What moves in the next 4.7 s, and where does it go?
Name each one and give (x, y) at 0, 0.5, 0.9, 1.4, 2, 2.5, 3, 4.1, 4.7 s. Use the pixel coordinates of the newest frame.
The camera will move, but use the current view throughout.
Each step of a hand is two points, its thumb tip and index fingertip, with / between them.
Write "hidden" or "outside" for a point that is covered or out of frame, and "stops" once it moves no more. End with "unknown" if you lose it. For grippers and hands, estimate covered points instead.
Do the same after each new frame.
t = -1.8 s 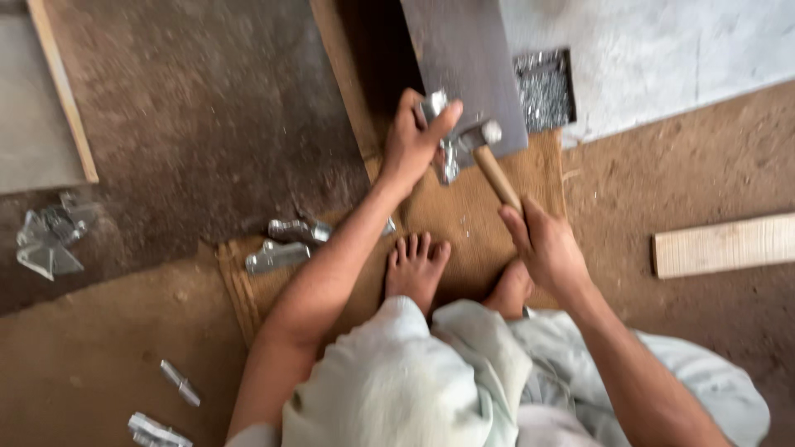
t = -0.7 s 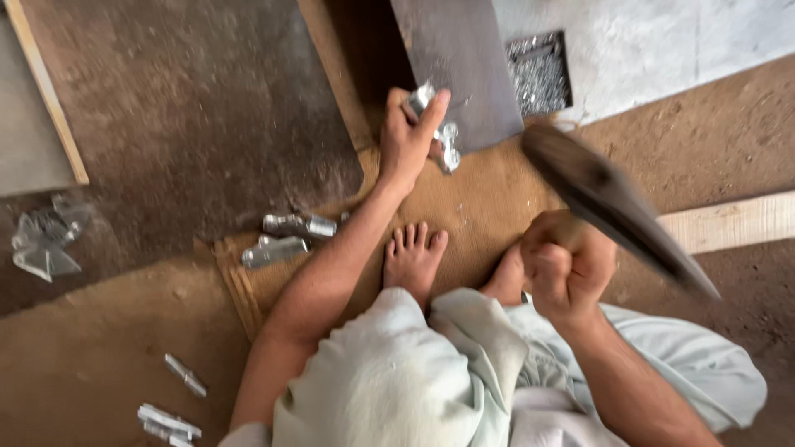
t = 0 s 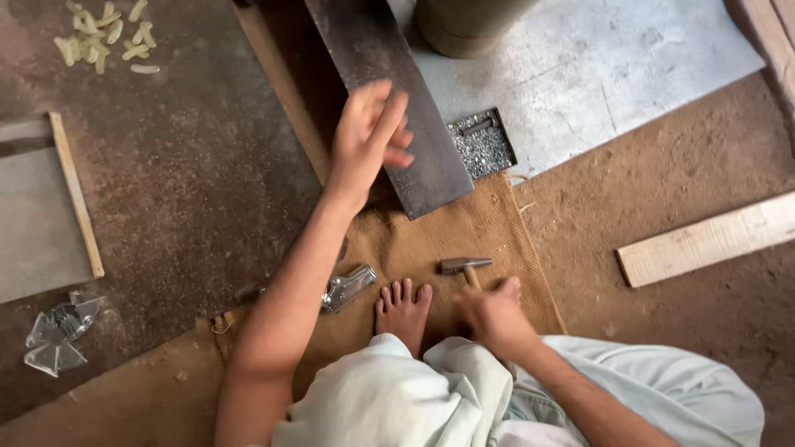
hammer with wooden handle: (471, 278) (433, 281) (433, 281) (433, 281) (433, 281) (433, 281) (458, 289) (459, 269) (531, 328)
shiny metal hinge bracket: (350, 287) (350, 287) (353, 275) (367, 273) (392, 264) (395, 264) (390, 244) (407, 234) (405, 231)
left hand: (396, 106)/(386, 85) (353, 314)/(336, 280) (378, 305)/(363, 271) (389, 287)/(396, 271) (436, 287)/(410, 267) (439, 285)/(415, 274) (429, 251)/(408, 245) (434, 230)/(409, 220) (438, 232)/(412, 226)
right hand: (470, 301)/(466, 298) (451, 269)/(447, 258) (425, 233)/(425, 225) (422, 236)/(428, 218) (437, 271)/(434, 261) (440, 276)/(434, 264) (467, 302)/(487, 280) (486, 284)/(497, 280) (511, 300)/(520, 297)

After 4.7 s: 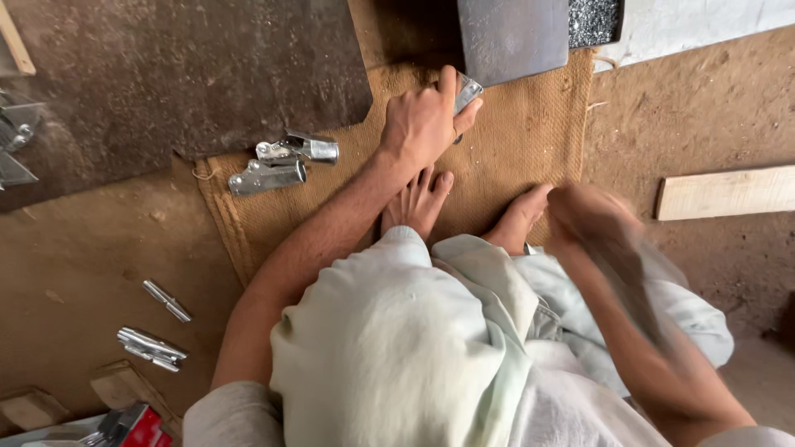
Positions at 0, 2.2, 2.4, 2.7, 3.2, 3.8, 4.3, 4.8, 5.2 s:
hammer with wooden handle: (615, 261) hidden hidden hidden (544, 202) (530, 166) (531, 73) (531, 58) (556, 81)
shiny metal hinge bracket: (463, 94) (414, 129) (417, 129) (422, 129) (413, 89) (469, 19) (454, 16) (455, 22) (453, 32)
left hand: (478, 102)/(447, 87) (423, 134)/(413, 129) (424, 135)/(411, 127) (436, 134)/(416, 106) (422, 167)/(409, 129) (489, 39)/(480, 11) (484, 34)/(473, 8) (482, 34)/(471, 11) (473, 41)/(465, 25)
right hand: (558, 207)/(567, 205) (483, 33)/(494, 25) unknown

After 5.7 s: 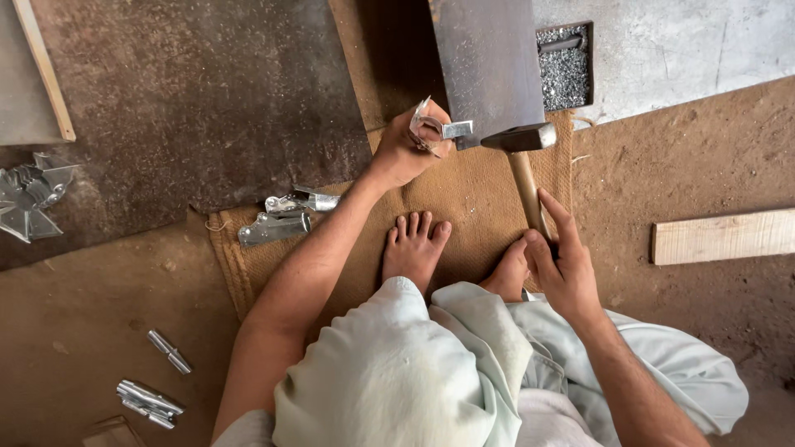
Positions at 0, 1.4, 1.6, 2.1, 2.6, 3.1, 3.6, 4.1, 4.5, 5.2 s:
hammer with wooden handle: (523, 174) (503, 165) (532, 184) (530, 183) (534, 173) (517, 164) (503, 214) (525, 215) stops
shiny metal hinge bracket: (434, 129) (433, 134) (436, 135) (441, 134) (438, 134) (440, 130) (396, 139) (463, 216) (452, 227) (445, 105)
left hand: (448, 145)/(446, 133) (445, 148)/(444, 132) (446, 149)/(445, 133) (450, 145)/(446, 131) (449, 149)/(443, 128) (453, 146)/(447, 104) (397, 164)/(417, 157) (462, 251)/(465, 236) (452, 259)/(452, 263) (436, 140)/(436, 77)
right hand: (529, 237)/(545, 195) (525, 224)/(535, 186) (531, 224)/(539, 185) (532, 228)/(536, 190) (541, 216)/(558, 190) (522, 208)/(536, 216) (491, 232)/(494, 211) (478, 233)/(463, 188) (480, 239)/(467, 198) (549, 79)/(547, 75)

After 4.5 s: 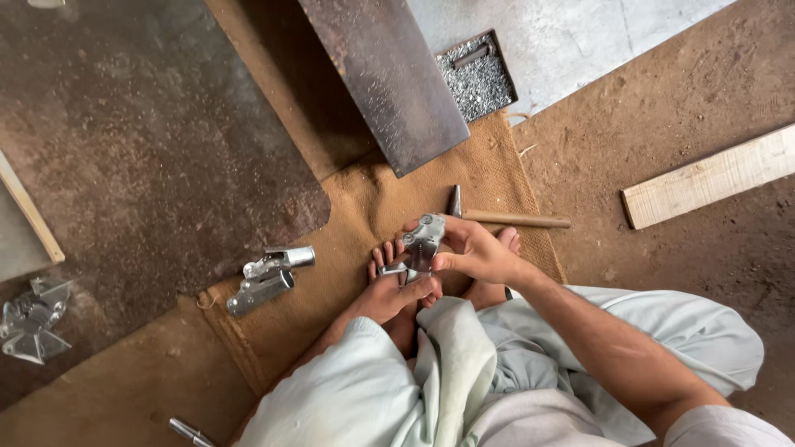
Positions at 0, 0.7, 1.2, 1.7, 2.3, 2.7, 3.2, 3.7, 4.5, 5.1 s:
hammer with wooden handle: (497, 217) (497, 217) (497, 217) (497, 217) (497, 217) (492, 217) (467, 181) (475, 170) (481, 246) (489, 220)
shiny metal hinge bracket: (419, 250) (376, 144) (379, 143) (382, 141) (375, 117) (392, 129) (396, 130) (400, 131) (390, 151) (372, 144)
left hand: (429, 280)/(433, 282) (379, 175)/(359, 122) (384, 172)/(366, 121) (387, 167)/(362, 118) (381, 147)/(360, 102) (394, 151)/(378, 109) (398, 156)/(386, 113) (402, 151)/(394, 108) (393, 177)/(383, 128) (376, 173)/(362, 123)
right hand: (443, 256)/(424, 220) (478, 88)/(475, 86) (499, 123)/(492, 130) (452, 176)/(446, 172) (427, 169)/(440, 146) (503, 231)/(522, 218) (493, 222)/(506, 233) (486, 200)/(511, 199) (501, 243)/(496, 238) (432, 148)/(436, 141)

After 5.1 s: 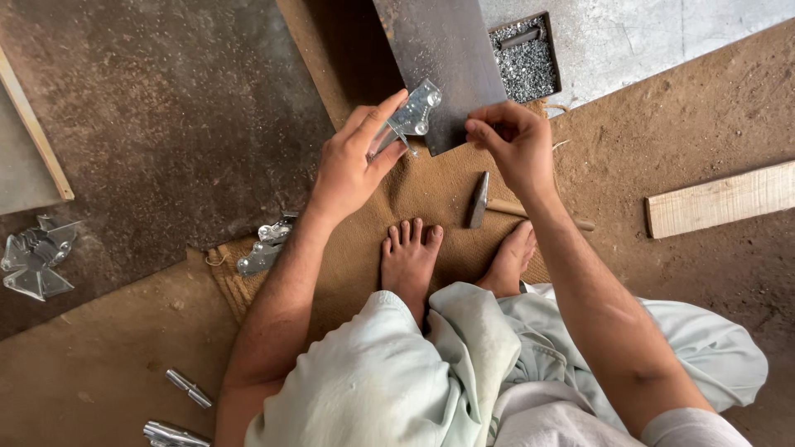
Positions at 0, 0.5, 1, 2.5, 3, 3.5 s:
hammer with wooden handle: (513, 210) (513, 210) (517, 216) (513, 149) (507, 228) (503, 219)
shiny metal hinge bracket: (410, 115) (429, 120) (435, 125) (441, 127) (367, 138) (407, 92)
left hand: (410, 146)/(403, 92) (427, 145)/(426, 92) (430, 150)/(432, 97) (441, 148)/(437, 99) (356, 114)/(359, 104) (395, 74)/(398, 75)
right hand: (467, 128)/(472, 122) (517, 178)/(523, 174) (517, 227)/(523, 230) (504, 175)/(527, 182) (493, 194)/(490, 188) (473, 157)/(483, 140)

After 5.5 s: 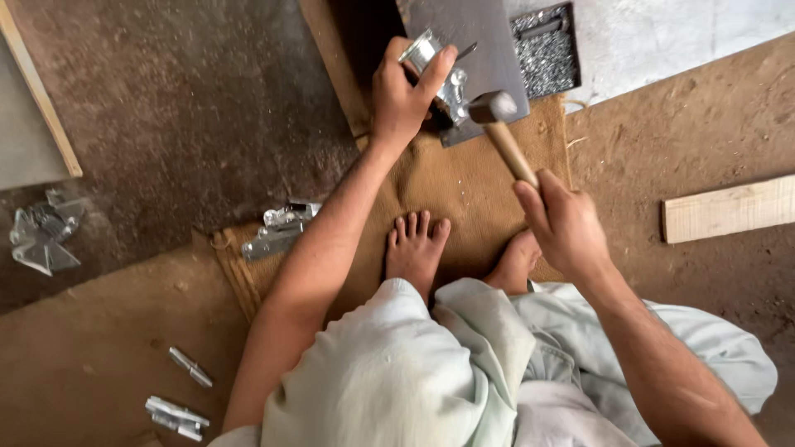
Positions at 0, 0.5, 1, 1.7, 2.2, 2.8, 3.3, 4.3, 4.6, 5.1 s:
hammer with wooden handle: (508, 149) (552, 156) (503, 169) (493, 224) (500, 225) (507, 196) (500, 150) (500, 239) (485, 216) (489, 217)
shiny metal hinge bracket: (439, 78) (450, 97) (441, 95) (411, 133) (418, 104) (434, 105) (437, 106) hidden hidden hidden
left hand: (447, 62)/(431, 61) (453, 63)/(433, 66) (451, 78)/(436, 77) (411, 104)/(400, 110) (422, 76)/(414, 77) (446, 78)/(426, 81) (453, 78)/(424, 80) unknown
right hand: (520, 192)/(536, 205) (539, 188)/(562, 193) (504, 206)/(515, 210) (495, 197)/(489, 186) (458, 154)/(480, 128) (526, 244)/(529, 261) (513, 205)/(522, 219) (521, 233)/(513, 241) (477, 252)/(477, 243) (468, 222)/(471, 210)

